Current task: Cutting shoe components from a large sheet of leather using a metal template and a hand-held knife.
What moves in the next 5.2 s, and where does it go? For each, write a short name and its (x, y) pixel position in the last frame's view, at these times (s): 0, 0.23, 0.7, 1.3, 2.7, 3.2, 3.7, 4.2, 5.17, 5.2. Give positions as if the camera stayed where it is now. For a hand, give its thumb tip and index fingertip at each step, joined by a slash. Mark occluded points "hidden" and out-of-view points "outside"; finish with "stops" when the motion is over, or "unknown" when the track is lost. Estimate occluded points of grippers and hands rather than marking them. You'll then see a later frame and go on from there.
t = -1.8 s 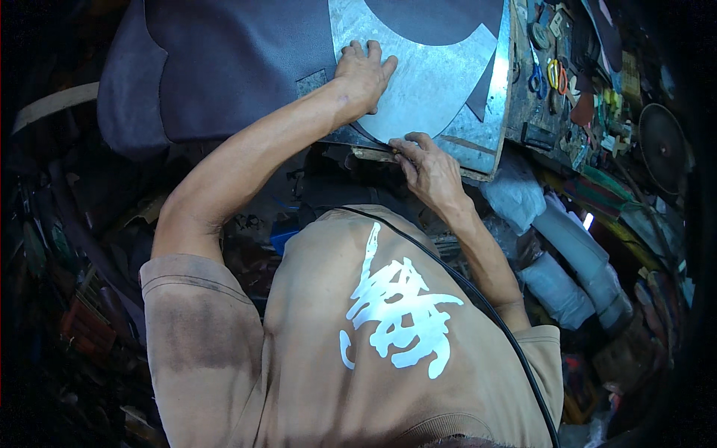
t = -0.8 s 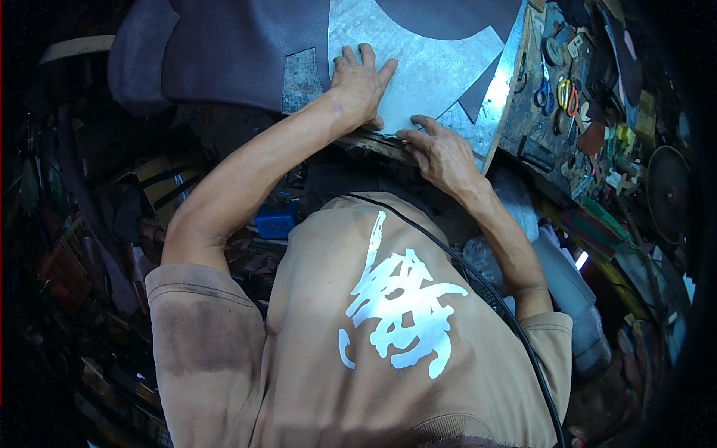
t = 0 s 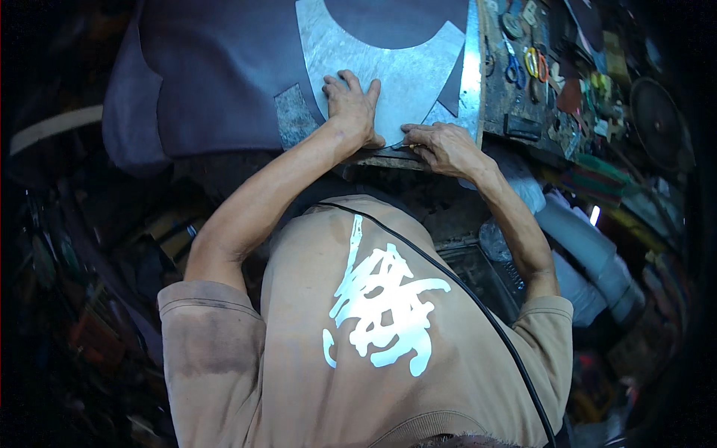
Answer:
metal-handled cutting knife: (406, 146) (412, 161) (400, 172) (457, 110) (316, 2) outside outside (335, 9) (381, 58) (382, 55)
left hand: (376, 138)/(374, 78) (368, 126)/(372, 74) (370, 120)/(373, 80) (342, 72)/(343, 71) (338, 67)/(317, 18) (338, 68)/(317, 18) (336, 70)/(317, 20) (340, 67)/(323, 20) (356, 85)/(348, 69) (365, 93)/(353, 72)
right hand: (420, 148)/(411, 141) (419, 172)/(409, 157) (399, 185)/(384, 156) (447, 98)/(451, 81) outside outside outside (333, 8)/(336, 3) (383, 56)/(377, 51) (383, 55)/(377, 50)

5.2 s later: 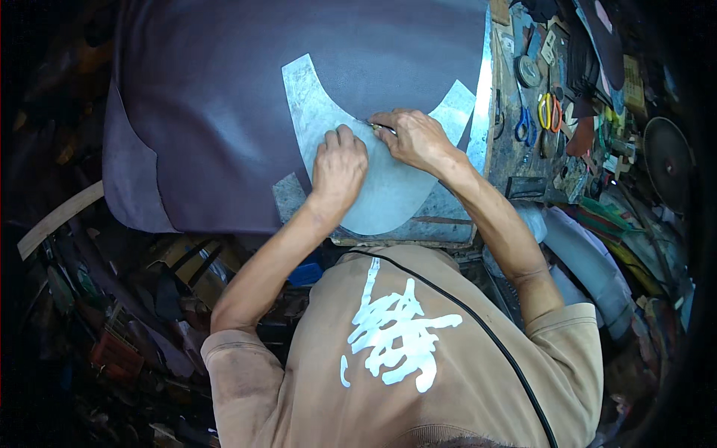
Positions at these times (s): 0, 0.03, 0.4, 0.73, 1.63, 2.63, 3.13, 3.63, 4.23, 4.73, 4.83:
metal-handled cutting knife: (382, 128) (383, 124) (396, 128) (412, 124) (451, 90) (485, 66) (466, 87) (467, 91) (486, 111) (475, 119) (474, 116)
left hand: (356, 155)/(347, 137) (365, 163)/(353, 140) (383, 182)/(379, 134) (376, 163)/(391, 133) (378, 152)/(416, 123) (402, 158)/(419, 121) (419, 141)/(443, 100) (422, 140)/(452, 100) (420, 141)/(454, 103) (437, 141)/(461, 101) (433, 143)/(457, 104)
right hand: (384, 127)/(378, 117) (384, 126)/(378, 115) (401, 132)/(393, 121) (422, 125)/(413, 116) (462, 87)/(451, 86) (484, 77)/(475, 66) (472, 96)/(469, 83) (474, 99)/(471, 88) (491, 116)/(489, 105) (472, 121)/(481, 113) (472, 119)/(481, 111)

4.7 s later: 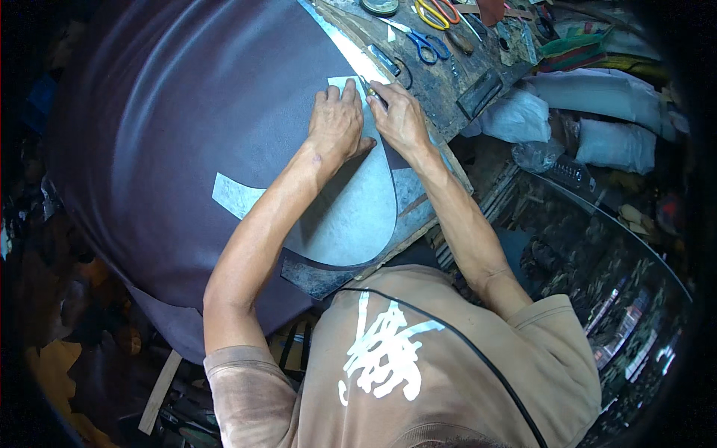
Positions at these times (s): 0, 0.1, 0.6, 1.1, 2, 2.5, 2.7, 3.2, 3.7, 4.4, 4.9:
metal-handled cutting knife: (374, 94) (372, 93) (370, 97) (392, 159) (403, 201) (403, 216) (401, 233) (399, 246) (421, 133) (492, 127) (510, 15)
small pointed leather scrap: (394, 157) (394, 157) (394, 157) (394, 157) (394, 157) (394, 157) (394, 157) (394, 157) (395, 133) (470, 103) outside
left hand: (366, 141)/(352, 92) (366, 145)/(353, 96) (368, 140)/(354, 99) (367, 142)/(350, 93) (375, 164)/(359, 125) (382, 188)/(364, 149) (383, 190)/(364, 148) (384, 188)/(365, 142) (388, 185)/(371, 138) (379, 194)/(360, 153) (375, 191)/(353, 159)
right hand: (374, 99)/(375, 84) (373, 97)/(374, 82) (369, 98)/(370, 85) (390, 161)/(392, 148) (398, 204)/(403, 191) (399, 217)/(403, 206) (397, 233)/(400, 224) (394, 247)/(396, 242) (405, 142)/(417, 135) (478, 122)/(472, 100) (500, 5)/outside

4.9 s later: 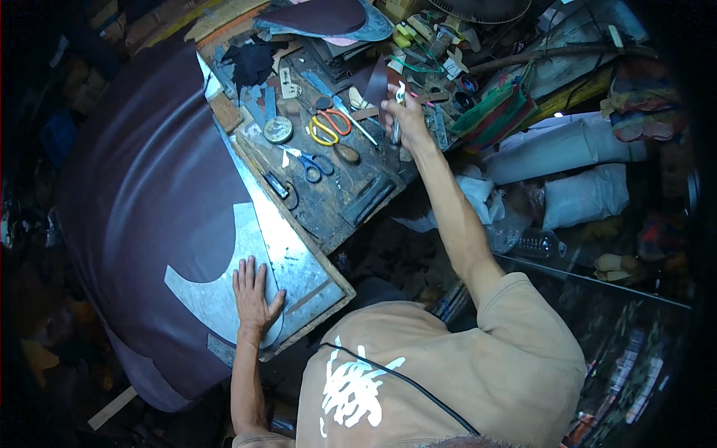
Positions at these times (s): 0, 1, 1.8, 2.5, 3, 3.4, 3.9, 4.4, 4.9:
metal-handled cutting knife: (399, 110) (310, 304) (312, 320) (345, 269) (298, 26) outside (361, 43) (352, 101) (371, 105)
U-shaped metal template: (230, 300) (230, 300) (179, 347) (182, 337) (188, 303) stops
U-shaped leather shoe piece: hidden hidden (255, 299) (283, 282) (280, 73) outside (338, 27) (325, 20) (323, 19)
left hand: (281, 293)/(262, 266) (267, 268)/(240, 252) (146, 275)/(150, 275) (169, 280)/(170, 280) (222, 235)/(202, 231) (223, 237)/(203, 231) (216, 247)/(197, 241) (217, 251)/(198, 245) unknown
right hand: (383, 103)/(385, 90) (293, 292)/(293, 277) (299, 298)/(305, 284) (330, 259)/(335, 241) (292, 21)/(282, 13) outside (378, 8)/(380, 7) (357, 113)/(360, 104) (356, 21)/(372, 22)

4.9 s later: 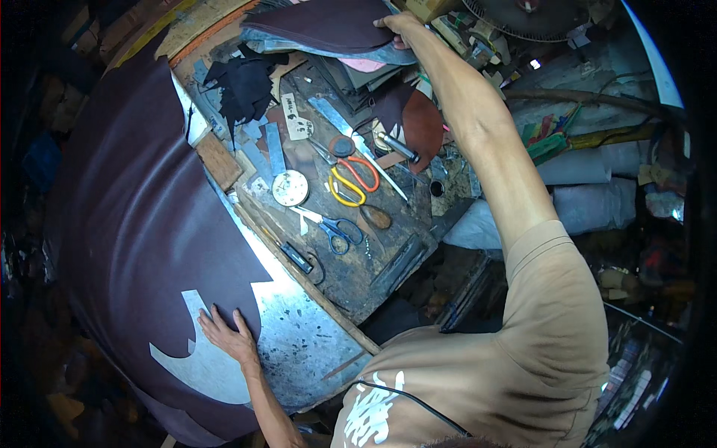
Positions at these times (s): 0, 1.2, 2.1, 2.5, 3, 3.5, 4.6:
stack of leather shoe pieces: (333, 30) (315, 18) (306, 12) outside outside outside (226, 413)
right hand: (373, 23)/(391, 24) (331, 62)/(334, 24) (369, 28)/(352, 15) outside outside outside (277, 326)/(280, 305)

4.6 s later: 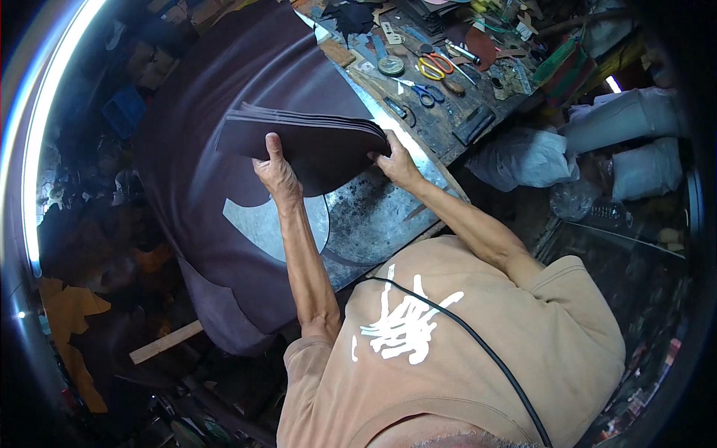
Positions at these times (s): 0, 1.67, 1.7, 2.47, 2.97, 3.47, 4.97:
stack of leather shoe pieces: (314, 146) (309, 168) (310, 166) (313, 170) (302, 176) (278, 193) (359, 201)
left hand: (270, 135)/(262, 123) (264, 152)/(273, 142) (279, 148)/(286, 140) (294, 179)/(278, 169) (314, 322)/(302, 304) (256, 242)/(252, 226) (360, 122)/(331, 113)
right hand: (370, 154)/(375, 138) (290, 158)/(276, 137) (290, 156)/(276, 135) (364, 168)/(359, 147) (353, 164)/(346, 140) (356, 176)/(342, 158) (391, 236)/(394, 248)

